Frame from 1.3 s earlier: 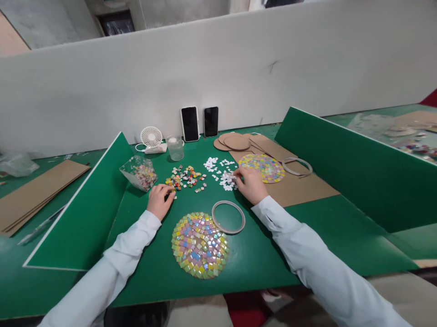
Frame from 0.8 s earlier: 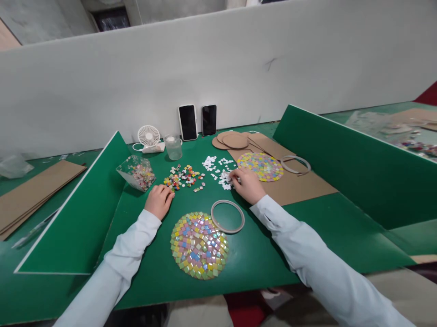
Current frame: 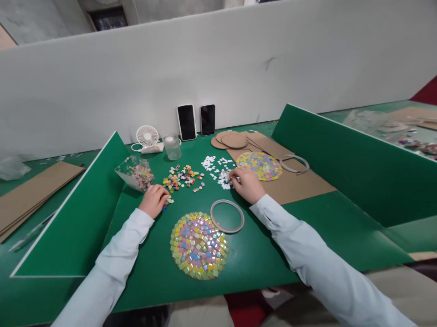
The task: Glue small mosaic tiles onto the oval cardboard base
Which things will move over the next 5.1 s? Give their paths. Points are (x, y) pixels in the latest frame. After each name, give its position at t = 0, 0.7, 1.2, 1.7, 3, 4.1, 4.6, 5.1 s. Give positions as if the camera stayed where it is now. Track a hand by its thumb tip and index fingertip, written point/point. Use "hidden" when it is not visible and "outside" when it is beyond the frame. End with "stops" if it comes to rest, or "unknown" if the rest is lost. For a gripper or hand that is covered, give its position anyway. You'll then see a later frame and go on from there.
small pale mosaic tile: hidden hidden hidden hidden (167, 185) (168, 188) (170, 190) (179, 196)
left hand: (168, 194)/(168, 196) (166, 193)/(171, 196) (171, 194)/(169, 198) (163, 188)/(164, 192) (166, 189)/(167, 191) (169, 189)/(168, 186) (171, 191)/(171, 189) (181, 195)/(181, 199)
right hand: (233, 178)/(229, 179) (233, 178)/(229, 180) (233, 178)/(228, 180) (233, 179)/(229, 180) (232, 179)/(228, 181) (231, 180)/(227, 182) (231, 178)/(227, 180) (209, 192)/(204, 191)

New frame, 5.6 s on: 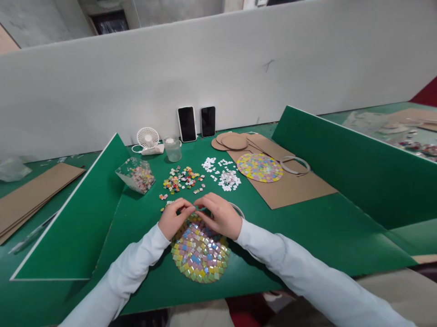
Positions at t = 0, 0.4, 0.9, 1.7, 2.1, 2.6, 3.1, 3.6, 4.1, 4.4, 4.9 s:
small pale mosaic tile: (194, 208) (196, 205) (192, 240) (194, 244) (195, 244) (196, 244) hidden hidden hidden hidden hidden
left hand: (194, 206)/(193, 213) (191, 205)/(197, 205) (174, 198)/(180, 194) (177, 200)/(180, 196) (179, 201)/(180, 196) (179, 202)/(181, 197) (174, 198)/(176, 199) (176, 198)/(177, 201) (177, 199)/(179, 201) (185, 210)/(188, 211) (195, 257)/(202, 243)
right hand: (197, 212)/(195, 211) (200, 207)/(198, 208) (196, 242)/(192, 243) (198, 243)/(195, 244) (196, 242)/(196, 245) (198, 241)/(197, 244) (200, 239)/(198, 242) (199, 239)/(195, 243) (198, 240)/(198, 244) (203, 227)/(197, 232) (204, 228)/(198, 231)

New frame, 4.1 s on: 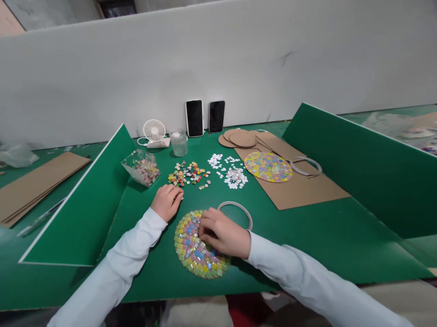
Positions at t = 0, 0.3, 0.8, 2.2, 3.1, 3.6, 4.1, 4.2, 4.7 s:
left hand: (182, 193)/(183, 195) (190, 204)/(193, 206) (199, 251)/(206, 238) (194, 245)/(186, 235) (178, 238)/(188, 225) (191, 255)/(200, 237) (197, 266)/(204, 239) (198, 267)/(204, 239) (196, 259)/(203, 237)
right hand: (202, 235)/(202, 239) (208, 222)/(201, 227) (209, 223)/(202, 226) (207, 225)/(203, 228) (216, 210)/(213, 209) (222, 235)/(217, 217) (225, 228)/(219, 216) (225, 227)/(219, 216) (223, 213)/(223, 214)

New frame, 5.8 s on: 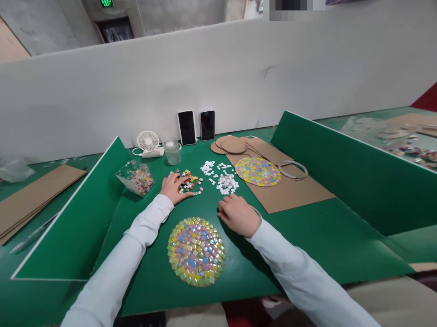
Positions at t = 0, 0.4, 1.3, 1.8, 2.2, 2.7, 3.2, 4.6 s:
thin white tape roll: (242, 218) (242, 218) (242, 218) (246, 221) (244, 218) (236, 212) (228, 207) (219, 202)
small pale mosaic tile: hidden hidden (182, 175) (169, 188) (172, 191) (184, 198) (187, 200) (192, 207)
left hand: (192, 192)/(187, 177) (190, 175)/(192, 174) (179, 178)/(181, 179) (171, 188)/(169, 190) (174, 192)/(172, 192) (185, 198)/(182, 198) (188, 201)/(187, 200) (194, 208)/(191, 206)
right hand: (220, 212)/(223, 213) (219, 211)/(222, 212) (221, 212)/(222, 212) (225, 208)/(222, 209) (239, 236)/(229, 229) (226, 211)/(220, 215) (224, 216)/(213, 214) (218, 211)/(208, 211)

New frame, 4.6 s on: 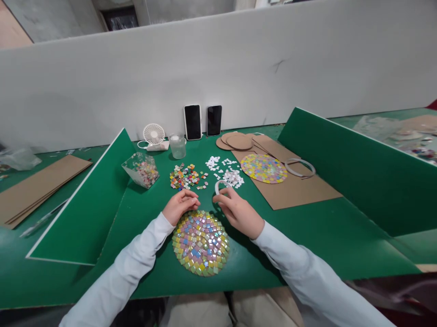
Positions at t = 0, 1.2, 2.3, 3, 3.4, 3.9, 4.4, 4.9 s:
thin white tape roll: (225, 195) (222, 204) (224, 210) stops
small pale mosaic tile: (197, 199) (202, 202) (209, 208) (208, 210) (209, 210) (209, 209) (209, 209) (205, 205)
left hand: (200, 199)/(196, 198) (202, 203)/(200, 202) (208, 208)/(208, 209) (211, 210)/(208, 210) (210, 210)/(207, 210) (211, 210)/(207, 210) (211, 210)/(207, 210) (207, 204)/(203, 205)
right hand: (223, 204)/(213, 203) (222, 203)/(216, 189) (229, 207)/(212, 191) (235, 173)/(234, 177) (236, 175)/(235, 178) (236, 177)/(236, 179) (237, 176)/(241, 181) (212, 207)/(210, 203)

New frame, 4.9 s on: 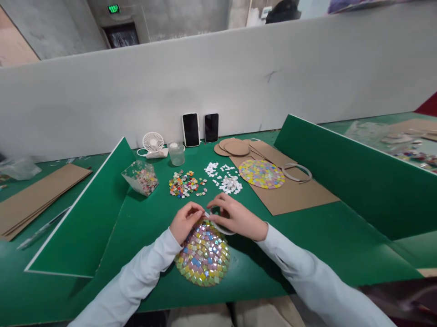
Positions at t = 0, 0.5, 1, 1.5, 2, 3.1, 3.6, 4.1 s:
thin white tape roll: (223, 220) (223, 225) (223, 224) (224, 218) (226, 211) (225, 209) (232, 214) (232, 217)
small pale mosaic tile: (205, 213) (204, 211) (205, 214) (207, 209) hidden (182, 196) (192, 202) (196, 204)
left hand: (206, 211)/(203, 213) (203, 210)/(201, 210) (206, 214)/(204, 214) (204, 212)/(208, 202) (203, 216)/(205, 220) (186, 196)/(186, 199) (194, 202)/(196, 204) (196, 204)/(198, 207)
right hand: (212, 214)/(209, 210) (207, 212)/(208, 218) (205, 213)/(206, 218) (210, 206)/(212, 210) (208, 218)/(206, 220) (210, 214)/(205, 219) (223, 218)/(210, 211) (212, 214)/(207, 212)

